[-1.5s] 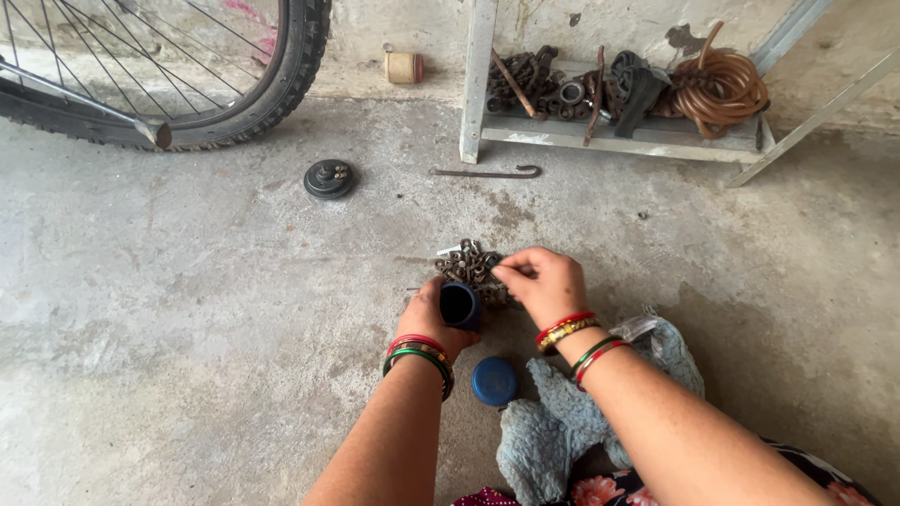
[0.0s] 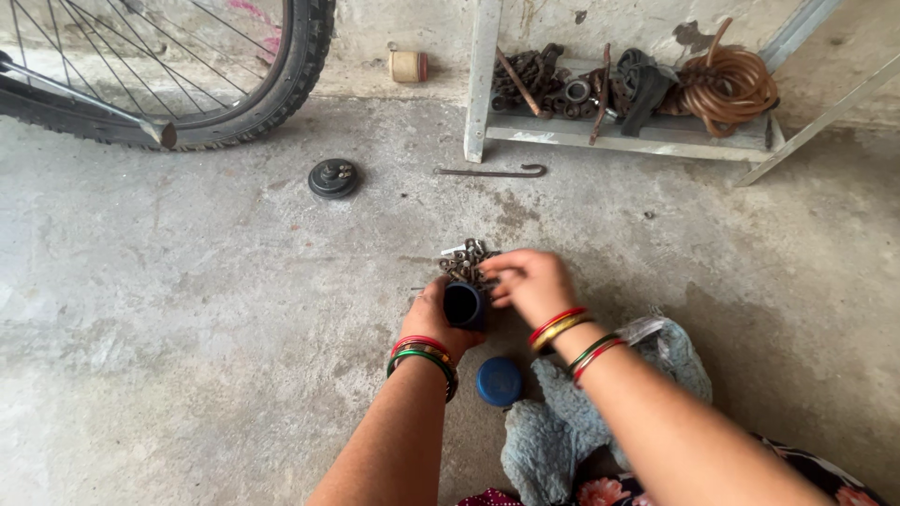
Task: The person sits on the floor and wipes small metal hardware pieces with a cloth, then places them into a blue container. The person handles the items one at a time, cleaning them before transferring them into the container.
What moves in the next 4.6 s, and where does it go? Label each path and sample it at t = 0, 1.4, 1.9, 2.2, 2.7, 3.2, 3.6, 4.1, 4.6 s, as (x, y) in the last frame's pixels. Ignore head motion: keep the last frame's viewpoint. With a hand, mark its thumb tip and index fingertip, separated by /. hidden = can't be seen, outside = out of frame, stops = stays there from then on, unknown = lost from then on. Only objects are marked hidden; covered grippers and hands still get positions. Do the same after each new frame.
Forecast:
small dark metal nut: hidden (516, 281) (458, 299) hidden hidden hidden hidden hidden hidden
small metal fastener: hidden hidden hidden hidden (518, 300) (525, 287) (520, 273) (465, 287) hidden
right hand: (504, 271)/(486, 265) (523, 276)/(515, 273) (469, 288)/(473, 285) (531, 267)/(525, 260) (518, 307)/(519, 296) (533, 285)/(518, 277) (526, 276)/(527, 284) (470, 293)/(459, 280) (515, 292)/(512, 283)

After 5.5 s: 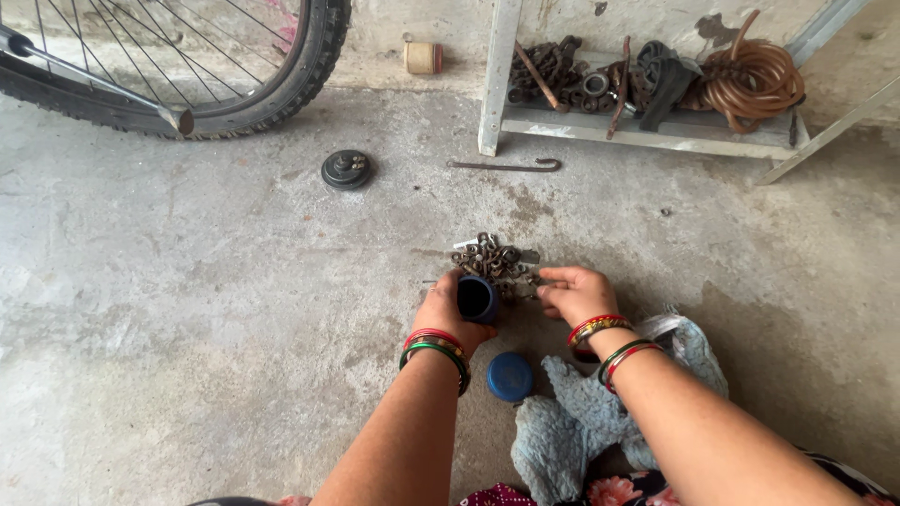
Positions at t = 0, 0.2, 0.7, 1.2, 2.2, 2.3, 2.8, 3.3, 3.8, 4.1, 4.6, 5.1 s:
small metal fastener: (537, 281) (537, 287) (528, 281) (515, 270) hidden hidden hidden hidden hidden hidden hidden hidden
thin metal screw: hidden hidden hidden hidden hidden hidden (513, 291) (524, 281) (528, 283) (528, 291) (474, 292) hidden
right hand: (542, 291)/(541, 273) (547, 290)/(539, 278) (538, 283)/(528, 273) (524, 256)/(515, 270) (511, 307)/(506, 288) (507, 309)/(507, 291) (527, 293)/(513, 277) (532, 275)/(515, 273) (537, 272)/(525, 277) (536, 267)/(531, 285) (478, 301)/(468, 286) (532, 266)/(514, 259)

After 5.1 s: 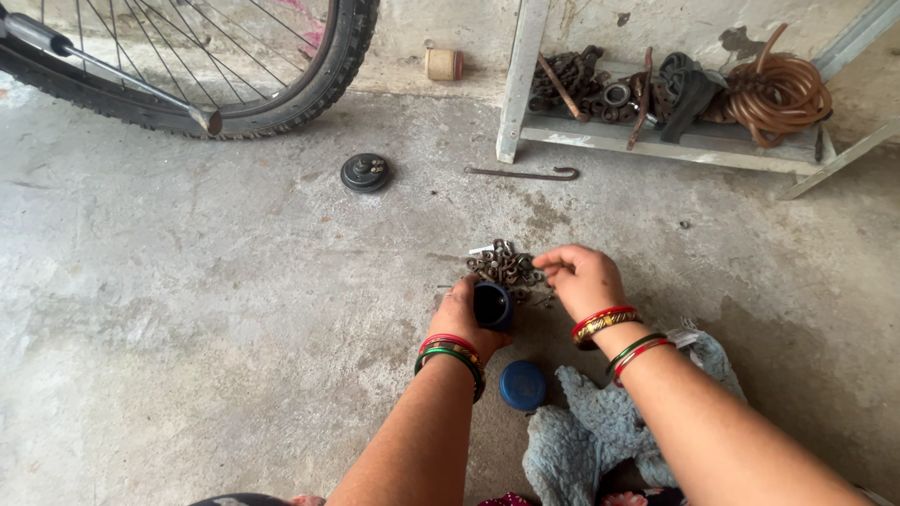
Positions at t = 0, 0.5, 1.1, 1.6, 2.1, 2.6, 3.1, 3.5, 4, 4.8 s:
left hand: (509, 344)/(475, 279) (509, 346)/(475, 278) (509, 346)/(475, 279) (508, 345)/(475, 278) (508, 344)/(475, 278) (509, 345)/(477, 281) (509, 342)/(479, 282) (511, 349)/(459, 267) (513, 326)/(466, 281) (516, 331)/(470, 284)
right hand: (550, 273)/(532, 266) (534, 302)/(518, 289) (535, 272)/(529, 266) (544, 265)/(546, 281) (536, 274)/(536, 278) (498, 276)/(490, 276) (495, 288)/(485, 282) (552, 266)/(537, 253) (540, 273)/(532, 255) (525, 293)/(529, 274)

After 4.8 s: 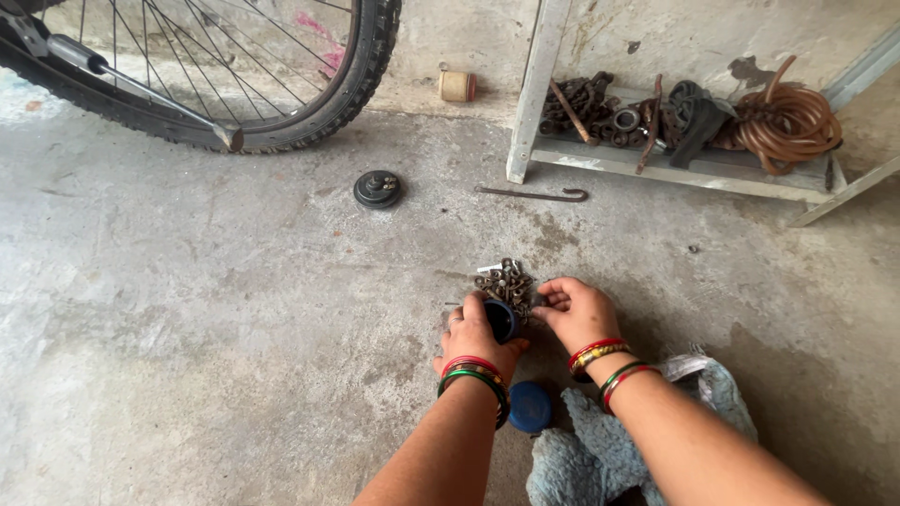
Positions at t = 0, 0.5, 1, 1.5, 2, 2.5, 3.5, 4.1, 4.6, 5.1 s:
small metal washer: (539, 302) (542, 295) (535, 292) (489, 309) hidden hidden hidden hidden hidden hidden
left hand: (527, 349)/(481, 300) (527, 351)/(482, 300) (525, 351)/(479, 295) (526, 346)/(453, 281) (526, 353)/(463, 283) (528, 351)/(466, 283) (527, 352)/(469, 285) (524, 350)/(457, 280) stops
right hand: (535, 311)/(540, 292) (550, 296)/(539, 288) (541, 293)/(534, 292) (496, 313)/(492, 300) (563, 295)/(555, 282) (513, 302)/(528, 288) (545, 288)/(543, 301) (501, 313)/(491, 283) (529, 293)/(517, 268) (522, 292)/(513, 273)

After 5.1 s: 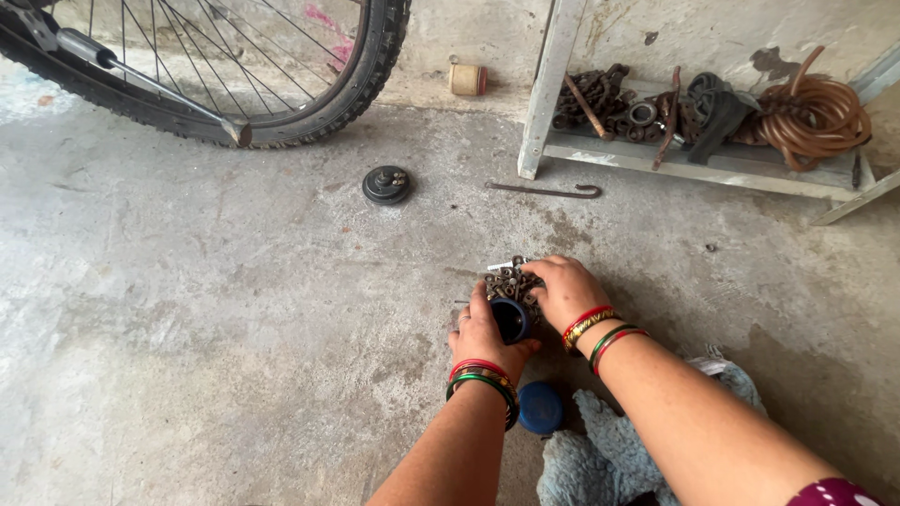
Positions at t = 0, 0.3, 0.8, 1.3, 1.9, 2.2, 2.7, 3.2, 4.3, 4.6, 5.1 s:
small metal bolt: hidden hidden (539, 298) (546, 293) (533, 294) (509, 300) hidden hidden hidden hidden hidden
right hand: (536, 292)/(527, 272) (534, 309)/(541, 299) (548, 293)/(549, 295) (554, 295)/(538, 283) (544, 294)/(534, 290) (516, 298)/(505, 293) (573, 281)/(559, 267) (540, 295)/(540, 288) (590, 274)/(579, 271) (587, 306)/(581, 291) (591, 315)/(585, 303)

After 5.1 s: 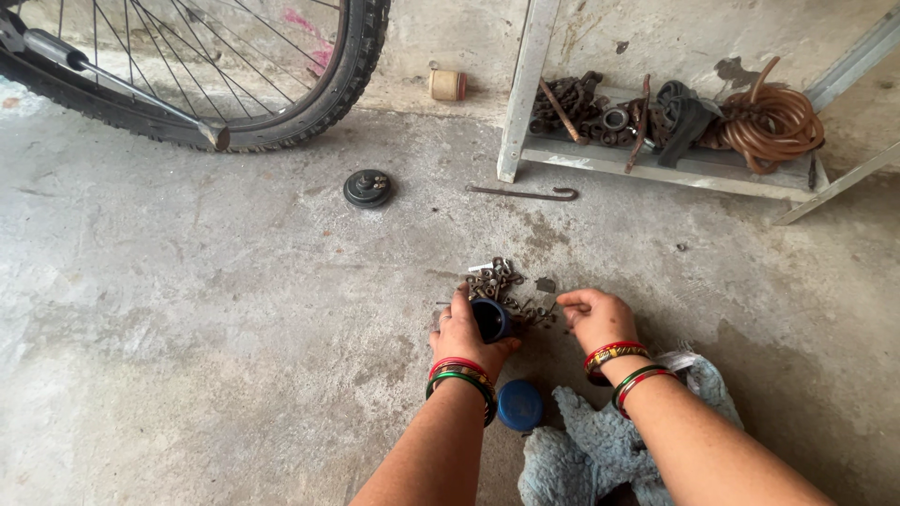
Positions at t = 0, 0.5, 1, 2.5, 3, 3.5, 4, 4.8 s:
right hand: (570, 313)/(563, 302) (545, 333)/(545, 325) (494, 322)/(488, 312) (543, 321)/(542, 312) (534, 311)/(530, 302) (483, 310)/(478, 300) (485, 308)/(480, 298) (530, 310)/(512, 307)

